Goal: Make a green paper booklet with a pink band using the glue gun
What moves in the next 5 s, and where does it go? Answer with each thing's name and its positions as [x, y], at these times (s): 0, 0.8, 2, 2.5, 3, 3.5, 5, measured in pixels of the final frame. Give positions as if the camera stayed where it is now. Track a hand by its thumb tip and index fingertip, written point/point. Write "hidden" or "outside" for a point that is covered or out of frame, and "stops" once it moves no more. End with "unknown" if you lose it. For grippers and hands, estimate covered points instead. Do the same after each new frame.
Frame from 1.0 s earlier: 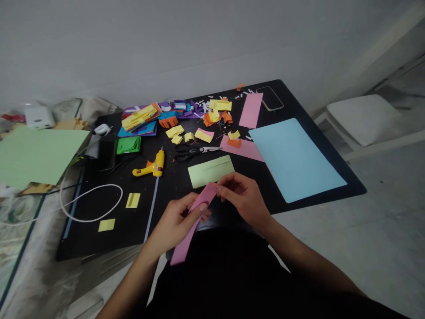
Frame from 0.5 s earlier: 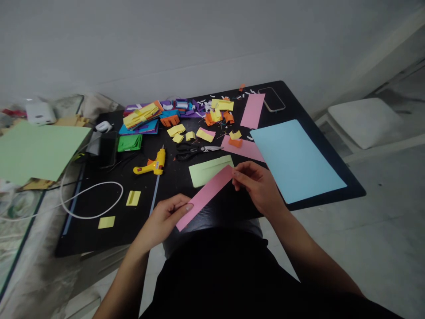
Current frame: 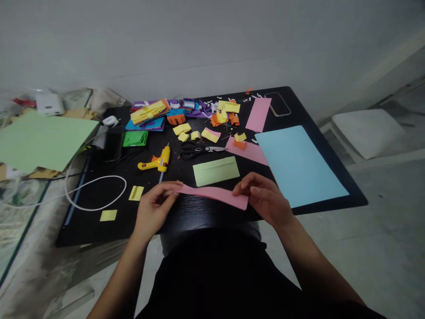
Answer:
pink paper strip: [212, 193] [206, 198] [211, 205] [209, 203] [216, 188] [215, 184] [243, 164]
left hand: [178, 190]/[182, 189] [198, 182]/[191, 167] [203, 183]/[200, 178] [200, 172]/[197, 167] [212, 151]/[209, 146] [214, 148]/[212, 143] [188, 155]/[193, 147]
right hand: [244, 187]/[244, 188] [203, 193]/[204, 181] [208, 193]/[204, 183] [209, 218]/[215, 220] [216, 201]/[212, 183] [217, 207]/[209, 189] [236, 174]/[241, 158]

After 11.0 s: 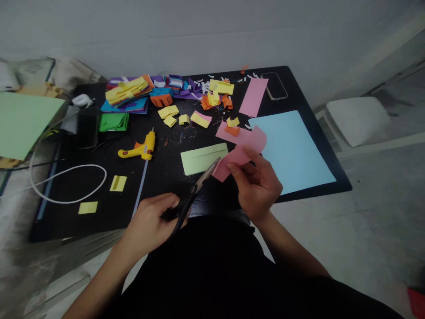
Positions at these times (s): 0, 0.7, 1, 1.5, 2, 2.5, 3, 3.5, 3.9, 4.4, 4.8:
pink paper strip: [240, 153] [239, 154] [239, 154] [238, 153] [236, 153] [231, 159] [227, 163] [227, 163] [227, 163] [227, 163] [222, 168]
black-handled scissors: [193, 191] [185, 190] [183, 191] [187, 191] [189, 189] [193, 187] [194, 187] [194, 188] [194, 188] [184, 176] [175, 158]
left hand: [185, 208]/[170, 218] [178, 208]/[169, 211] [174, 206]/[165, 208] [176, 205]/[168, 207] [181, 205]/[173, 208] [186, 204]/[177, 208] [186, 204]/[178, 209] [188, 205]/[179, 210] [187, 205]/[178, 211] [183, 191]/[173, 201] [173, 172]/[166, 170]
right hand: [231, 164]/[243, 147] [230, 164]/[242, 147] [230, 163]/[242, 146] [229, 166]/[237, 150] [226, 167]/[233, 152] [220, 171]/[229, 156] [216, 174]/[225, 159] [215, 174]/[225, 158] [216, 174]/[226, 159] [219, 173]/[227, 158] [216, 179]/[219, 165]

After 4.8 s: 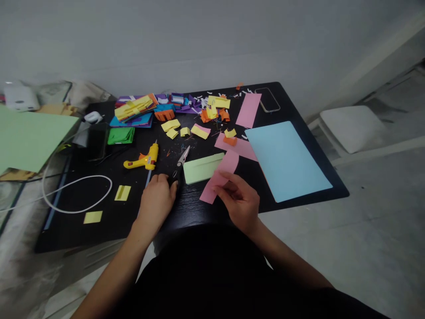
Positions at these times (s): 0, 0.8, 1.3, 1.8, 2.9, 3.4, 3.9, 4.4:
pink paper strip: [220, 176] [191, 199] [191, 200] [192, 202] [185, 212] [183, 214] [192, 194] [186, 210]
left hand: [175, 182]/[169, 179] [194, 178]/[186, 171] [193, 187]/[184, 180] [191, 188]/[188, 184] [197, 193]/[196, 192] [203, 195]/[196, 193] [202, 196]/[196, 191] [196, 190]/[197, 189]
right hand: [215, 187]/[218, 173] [195, 226]/[180, 221] [200, 182]/[204, 177] [201, 183]/[200, 178] [201, 187]/[197, 186] [201, 192]/[200, 189] stops

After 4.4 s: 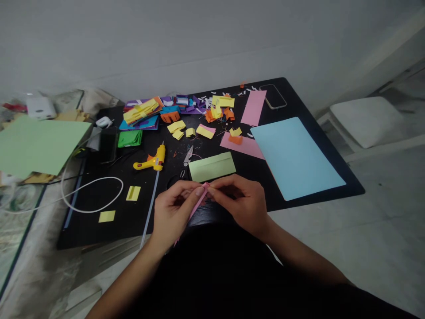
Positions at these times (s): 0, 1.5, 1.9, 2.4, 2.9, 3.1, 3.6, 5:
pink paper strip: [195, 208] [188, 220] [188, 220] [189, 222] [194, 225] [197, 217] [195, 220] [205, 214]
left hand: [204, 189]/[205, 188] [208, 192]/[206, 196] [208, 190]/[206, 194] [210, 190]/[210, 194] [212, 187]/[208, 194] [211, 188]/[211, 196] [217, 191]/[217, 198] [214, 207]/[211, 218]
right hand: [208, 191]/[210, 189] [209, 196]/[207, 195] [209, 196]/[209, 191] [210, 194]/[213, 194] [210, 191]/[213, 197] [213, 187]/[216, 193] [213, 189]/[217, 193] [213, 204]/[216, 205]

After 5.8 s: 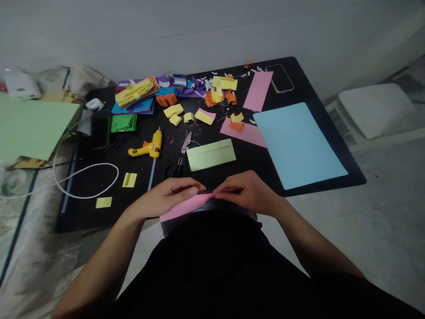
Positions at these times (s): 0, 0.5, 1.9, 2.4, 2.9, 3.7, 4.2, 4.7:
pink paper strip: [198, 201] [208, 192] [210, 191] [208, 189] stops
left hand: [202, 197]/[208, 193] [203, 196]/[210, 190] [203, 190]/[206, 191] [202, 188]/[202, 190] [201, 188]/[202, 190] [197, 192]/[198, 195] [198, 192]/[197, 196] [192, 191]/[190, 195]
right hand: [214, 197]/[210, 196] [216, 190]/[212, 189] [220, 186]/[213, 188] [221, 201]/[210, 191] [233, 200]/[227, 188] [213, 201]/[209, 192] [215, 199]/[207, 193] [213, 203]/[203, 191]

